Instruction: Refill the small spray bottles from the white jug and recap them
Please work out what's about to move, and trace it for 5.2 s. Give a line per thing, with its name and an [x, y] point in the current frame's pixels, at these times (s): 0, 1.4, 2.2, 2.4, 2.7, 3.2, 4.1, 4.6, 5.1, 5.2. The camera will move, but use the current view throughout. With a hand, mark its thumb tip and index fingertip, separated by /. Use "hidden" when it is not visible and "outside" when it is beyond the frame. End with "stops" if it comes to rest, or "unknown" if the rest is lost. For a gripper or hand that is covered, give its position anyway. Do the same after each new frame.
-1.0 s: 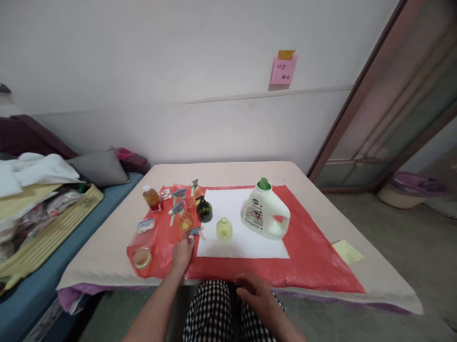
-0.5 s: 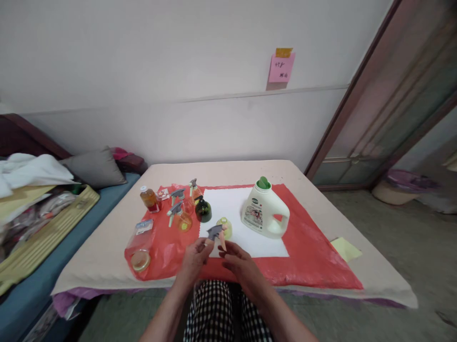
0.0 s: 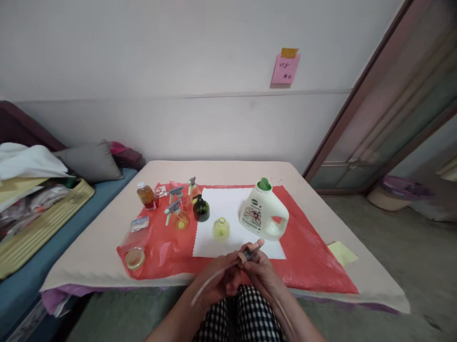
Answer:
grey and pink trigger spray head: [249, 254] [278, 229] [283, 245] [287, 247] [285, 244] [276, 238] [265, 222] [281, 218] [297, 222] [301, 223]
clear yellow spray bottle: [221, 228] [247, 249] [250, 266] [253, 269] [255, 270] [253, 264] [247, 255] [247, 264] [253, 265] [251, 268]
left hand: [237, 250]/[245, 268] [246, 258]/[235, 233] [248, 270]/[238, 245] [249, 272]/[239, 246] [252, 274]/[241, 248] [252, 273]/[241, 239] [248, 265]/[236, 238] [242, 263]/[243, 245] [261, 285]/[239, 248] [265, 285]/[231, 249]
right hand: [244, 262]/[243, 251] [262, 240]/[263, 230] [271, 259]/[273, 253] [272, 261]/[271, 248] [269, 260]/[271, 248] [264, 252]/[260, 228] [253, 237]/[249, 227] [267, 228]/[254, 232] unknown

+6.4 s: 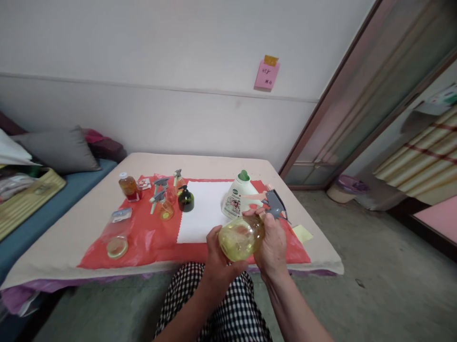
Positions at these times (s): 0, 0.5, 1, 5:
grey and pink trigger spray head: [273, 203] [274, 205] [270, 205] [253, 171]
clear yellow spray bottle: [240, 237] [242, 242] [239, 240] [251, 184]
black pump dispenser top: [184, 188] [184, 188] [184, 188] [222, 243]
left hand: [243, 258]/[221, 227] [233, 247]/[236, 232] [238, 254]/[229, 228] unknown
right hand: [265, 212]/[256, 213] [269, 214]/[257, 215] [263, 213]/[253, 214] [216, 246]/[222, 236]

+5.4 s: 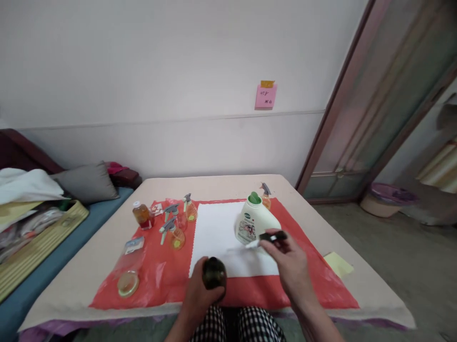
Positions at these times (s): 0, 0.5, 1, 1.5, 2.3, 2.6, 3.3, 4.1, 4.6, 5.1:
dark green bottle: [214, 276] [189, 279] [214, 254] [219, 249] stops
black pump dispenser top: [272, 237] [217, 229] [211, 228] stops
white jug with green spout: [256, 221] [256, 221] [256, 221] [257, 221] [279, 253] [274, 251] [272, 243] stops
left hand: [217, 287]/[206, 258] [194, 284]/[180, 266] [219, 260]/[204, 243] [220, 263]/[205, 246] [226, 300]/[232, 291] [225, 299]/[233, 297] stops
right hand: [259, 241]/[265, 234] [218, 224]/[217, 230] [267, 244]/[268, 240] [257, 222]/[259, 219] [260, 255]/[263, 229] [257, 252]/[256, 228] [254, 245]/[251, 221] [254, 242]/[254, 228] stops

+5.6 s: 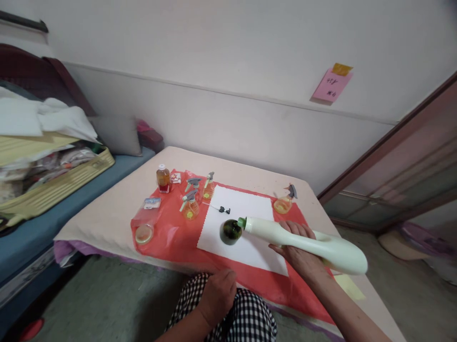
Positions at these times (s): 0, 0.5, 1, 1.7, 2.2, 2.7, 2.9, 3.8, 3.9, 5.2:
white jug with green spout: [306, 245] [306, 245] [305, 245] [305, 244] [306, 244] [306, 244] [306, 244] [304, 244] [298, 240] [272, 206]
left hand: [232, 280]/[239, 281] [232, 279]/[239, 280] [232, 280]/[239, 280] [232, 280]/[239, 281] [232, 280]/[239, 281] [232, 279]/[239, 280] [233, 279]/[240, 280] [232, 280]/[240, 280] [232, 280]/[239, 280] [221, 238]/[223, 237]
right hand: [275, 238]/[278, 227] [274, 239]/[278, 227] [275, 239]/[279, 226] [275, 239]/[278, 226] [275, 240]/[278, 227] [275, 239]/[278, 226] [274, 240]/[279, 227] [273, 240]/[279, 231] [273, 236]/[283, 236] [261, 250]/[260, 246]

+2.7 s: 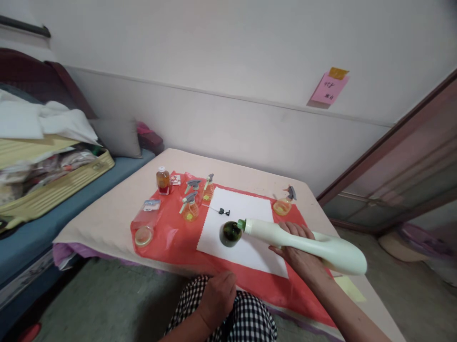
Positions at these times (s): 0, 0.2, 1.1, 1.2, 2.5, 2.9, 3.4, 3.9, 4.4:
black pump dispenser top: [224, 212] [224, 212] [224, 212] [224, 212] [224, 212] [228, 211] [215, 187] [227, 207] [232, 221]
white jug with green spout: [305, 245] [305, 245] [303, 246] [297, 242] [272, 208] stops
left hand: [232, 281]/[239, 282] [233, 281]/[239, 282] [232, 282]/[239, 282] [232, 282]/[239, 283] [221, 240]/[223, 239] [227, 214]/[226, 209] [222, 193]/[217, 190] [235, 214]/[229, 212] [237, 228]/[234, 218]
right hand: [274, 241]/[278, 227] [274, 241]/[278, 228] [273, 241]/[278, 232] [273, 237]/[283, 238] [260, 251]/[260, 248] [260, 262]/[256, 254] [269, 289]/[263, 282] stops

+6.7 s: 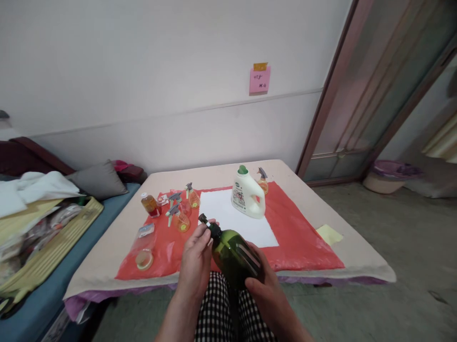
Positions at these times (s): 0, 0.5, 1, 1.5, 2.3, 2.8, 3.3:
dark green bottle: [236, 257] [236, 257] [238, 267] [234, 263] [229, 260] [231, 259] [238, 253]
black pump dispenser top: [209, 225] [209, 225] [212, 229] [209, 227] [206, 223] [207, 225] [219, 217]
left hand: [210, 227]/[211, 223] [210, 225]/[213, 221] [215, 234]/[222, 229] [211, 230]/[216, 226] [208, 227]/[213, 223] [210, 227]/[214, 224] [221, 238]/[219, 221]
right hand: [247, 279]/[246, 244] [245, 278]/[246, 242] [254, 253]/[230, 264] [252, 250]/[229, 251] [248, 252]/[223, 263] [245, 265]/[235, 247] [254, 256]/[236, 244]

